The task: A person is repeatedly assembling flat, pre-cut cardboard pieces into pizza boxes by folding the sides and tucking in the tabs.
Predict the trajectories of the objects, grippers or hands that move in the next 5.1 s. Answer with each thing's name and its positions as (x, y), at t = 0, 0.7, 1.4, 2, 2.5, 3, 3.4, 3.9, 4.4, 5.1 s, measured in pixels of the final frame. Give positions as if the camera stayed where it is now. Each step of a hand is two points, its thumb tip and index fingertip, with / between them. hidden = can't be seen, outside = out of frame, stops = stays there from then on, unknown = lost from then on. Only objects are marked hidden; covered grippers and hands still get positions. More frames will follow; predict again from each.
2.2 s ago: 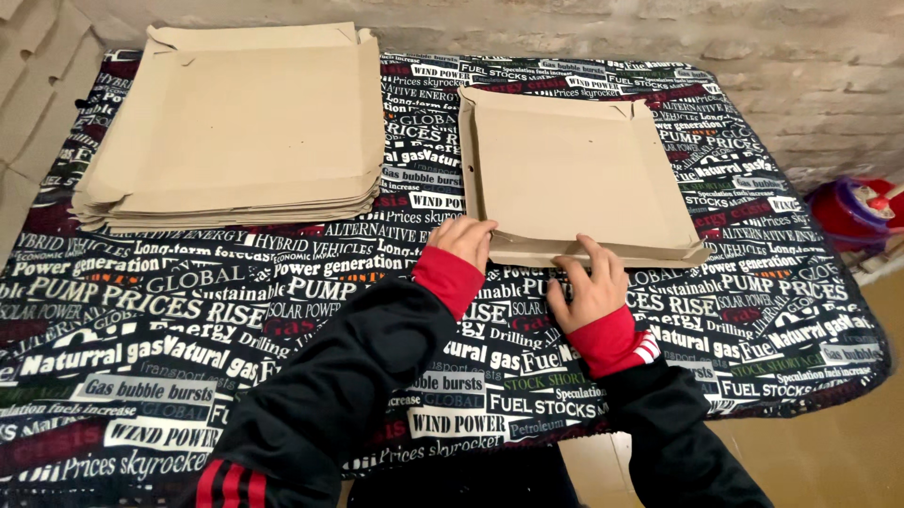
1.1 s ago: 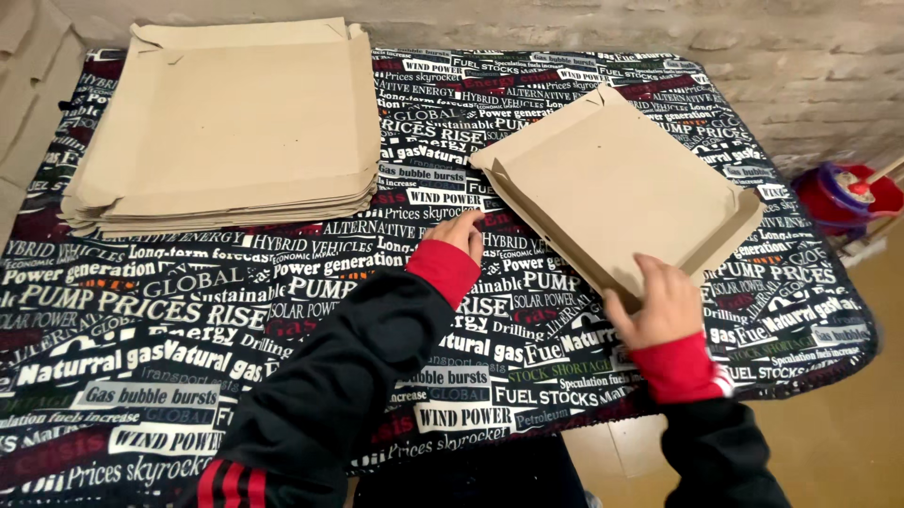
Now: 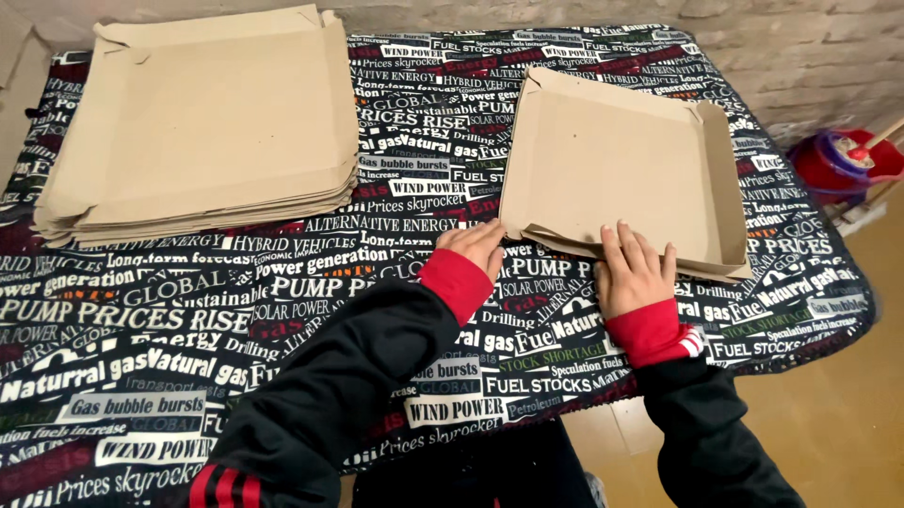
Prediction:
brown cardboard pizza box lid: (619, 172) (622, 172) (622, 171) (630, 170) (624, 170) (625, 176) (620, 183) (619, 183) (593, 184) (593, 182)
left hand: (499, 247)/(505, 226) (503, 253)/(511, 225) (505, 250)/(513, 221) (528, 251)/(548, 224) (495, 239)/(505, 222) (523, 232)/(524, 228) (515, 235)/(526, 228) (470, 212)/(480, 199) (446, 203)/(446, 181) (473, 209)/(466, 200)
right hand: (607, 264)/(604, 230) (589, 269)/(608, 223) (591, 268)/(609, 223) (590, 269)/(608, 225) (601, 260)/(606, 251) (600, 253)/(606, 255) (594, 256)/(602, 255) (523, 255)/(523, 239) (673, 311)/(671, 291) (564, 291)/(571, 248)

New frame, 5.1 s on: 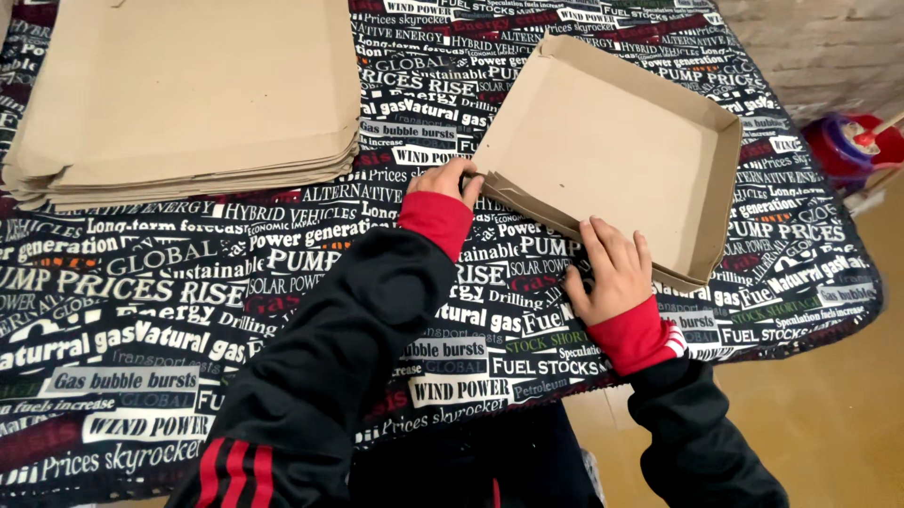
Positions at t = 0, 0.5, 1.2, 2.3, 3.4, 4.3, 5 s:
brown cardboard pizza box lid: (610, 155) (615, 156) (615, 155) (620, 159) (612, 172) (616, 168) (624, 173)
left hand: (480, 180)/(473, 170) (486, 190)/(497, 174) (472, 192)/(487, 167) (498, 193)/(492, 194) (465, 192)/(474, 161) (475, 198)/(475, 160) (484, 209)/(501, 173)
right hand: (573, 269)/(583, 224) (572, 268)/(583, 224) (576, 251)/(583, 225) (590, 237)/(592, 241) (547, 266)/(569, 215) (515, 245)/(525, 210) (505, 242)/(519, 205)

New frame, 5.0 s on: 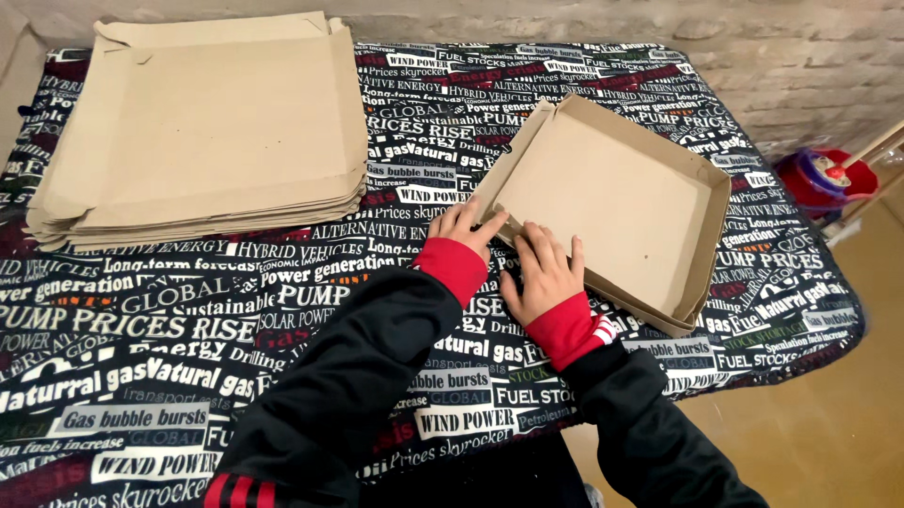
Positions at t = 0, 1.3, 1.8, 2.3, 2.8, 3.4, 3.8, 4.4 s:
brown cardboard pizza box lid: (613, 209) (606, 209) (609, 214) (611, 210) (616, 204) (631, 142) (718, 159) (644, 220)
brown cardboard pizza box base: hidden hidden hidden hidden hidden (578, 224) (622, 253) (618, 299)
left hand: (483, 243)/(498, 210) (476, 215)/(474, 213) (497, 225)/(494, 222) (497, 241)/(499, 226) (498, 252)/(500, 227) (510, 256)/(505, 237) (542, 267)/(522, 217) (517, 236)/(514, 204)
right hand: (505, 274)/(517, 239) (533, 250)/(535, 252) (540, 251)/(542, 255) (534, 262)/(543, 253) (520, 245)/(510, 234) (586, 177)/(592, 175) (860, 177)/outside (737, 336)/(763, 331)

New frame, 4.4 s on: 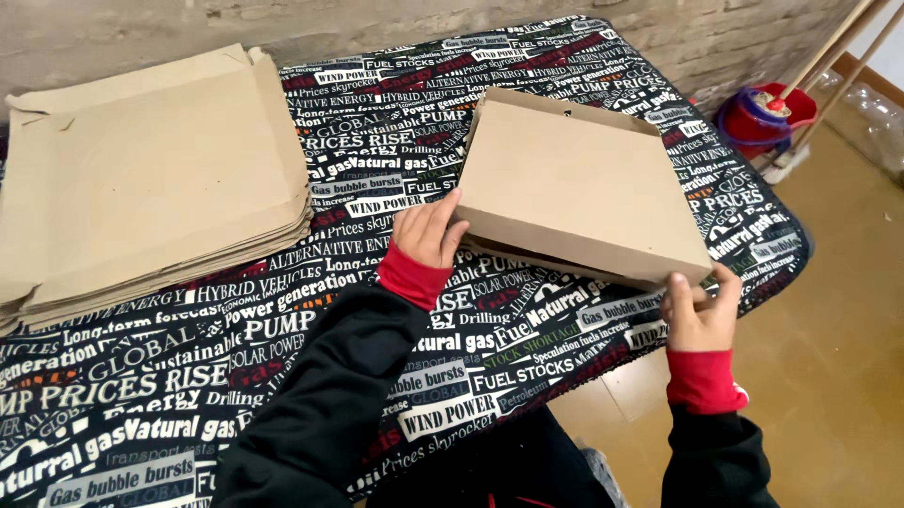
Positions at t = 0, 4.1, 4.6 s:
brown pre-cut cardboard pizza box blank: (150, 176) (138, 170) (137, 162)
left hand: (463, 225)/(454, 195) (165, 259)/(142, 234) (153, 249)/(146, 232)

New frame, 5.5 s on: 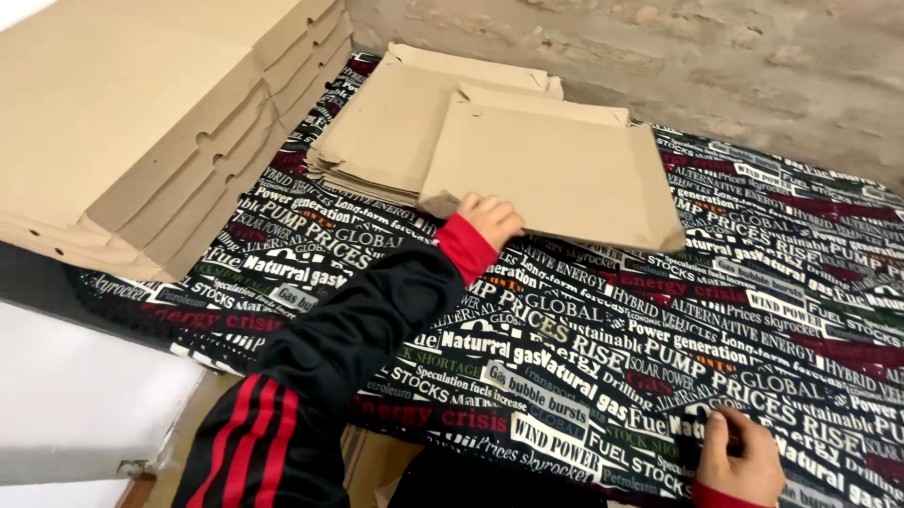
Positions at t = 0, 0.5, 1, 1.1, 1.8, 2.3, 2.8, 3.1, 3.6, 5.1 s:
brown pre-cut cardboard pizza box blank: (548, 169) (726, 272) (726, 277) (728, 279) (733, 277) (736, 275) (731, 273) (734, 272) (736, 269) (711, 303)
left hand: (513, 227)/(517, 230) (695, 340)/(690, 338) (597, 316)/(600, 307) (598, 316)/(600, 311) (627, 312)/(632, 311) (620, 300)/(619, 298) (582, 308)/(590, 309) (592, 311)/(599, 311) (610, 311)/(610, 308) (573, 256)/(580, 248)
right hand: (720, 416)/(720, 408) (712, 386)/(740, 364) (681, 373)/(707, 342) (678, 370)/(707, 336) (671, 368)/(705, 332) (663, 364)/(671, 348) (647, 352)/(654, 345) (659, 338)/(657, 331) (667, 328)/(653, 319) (662, 397)/(652, 392)

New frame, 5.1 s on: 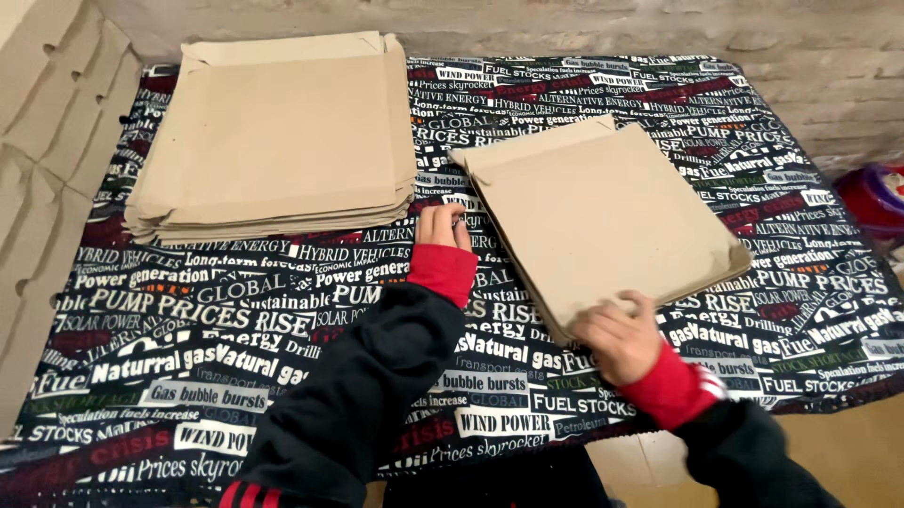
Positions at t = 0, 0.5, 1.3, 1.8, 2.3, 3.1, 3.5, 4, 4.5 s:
brown pre-cut cardboard pizza box blank: (599, 223) (678, 200) (680, 193) (686, 193) stops
left hand: (461, 222)/(464, 212) (512, 245)/(519, 235) (553, 252)/(557, 223) (570, 252)/(590, 229) (574, 255)/(601, 230) (547, 243)/(551, 229) (576, 235)/(578, 229) (582, 235)/(581, 232) (580, 228)/(578, 222)
right hand: (584, 327)/(575, 325) (685, 306)/(687, 280) (631, 282)/(639, 261) (643, 268)/(641, 260) (642, 261)/(640, 257) (640, 259)/(636, 249) stops

